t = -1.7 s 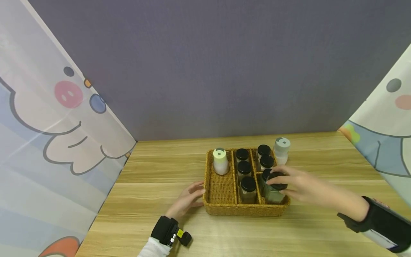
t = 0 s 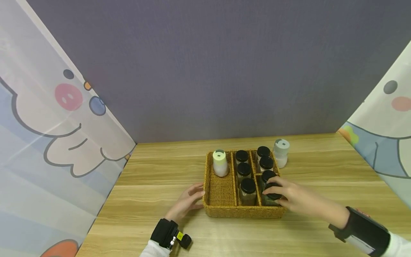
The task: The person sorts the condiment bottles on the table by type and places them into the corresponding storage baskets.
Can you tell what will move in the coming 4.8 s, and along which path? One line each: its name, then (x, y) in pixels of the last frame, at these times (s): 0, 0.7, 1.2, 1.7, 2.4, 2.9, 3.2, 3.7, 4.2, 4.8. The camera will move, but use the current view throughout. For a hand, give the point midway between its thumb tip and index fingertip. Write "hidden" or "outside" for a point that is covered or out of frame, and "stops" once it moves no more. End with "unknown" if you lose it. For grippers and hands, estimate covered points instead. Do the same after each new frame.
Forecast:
right hand: (273, 202) (271, 205) (272, 205) (271, 203) (277, 183) (282, 162) (284, 153) (283, 146) (282, 144) (280, 145)

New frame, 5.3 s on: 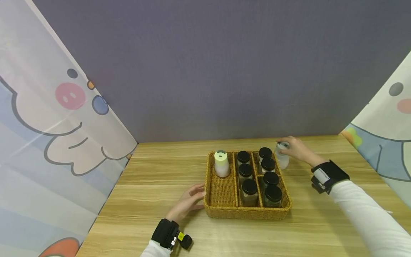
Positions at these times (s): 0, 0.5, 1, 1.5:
white shaker with blue-gray cap: (283, 155) (282, 155) (283, 154) (281, 145)
right hand: (281, 146) (281, 147) (281, 145) (280, 135)

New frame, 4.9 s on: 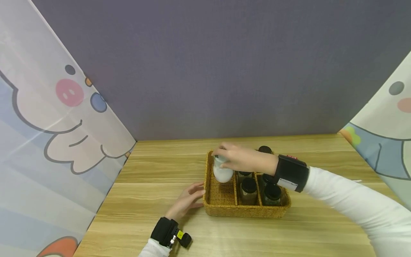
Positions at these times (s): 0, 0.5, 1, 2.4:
white shaker with blue-gray cap: (223, 169) (222, 176) (221, 179) (219, 181)
right hand: (216, 165) (215, 172) (214, 177) (212, 179)

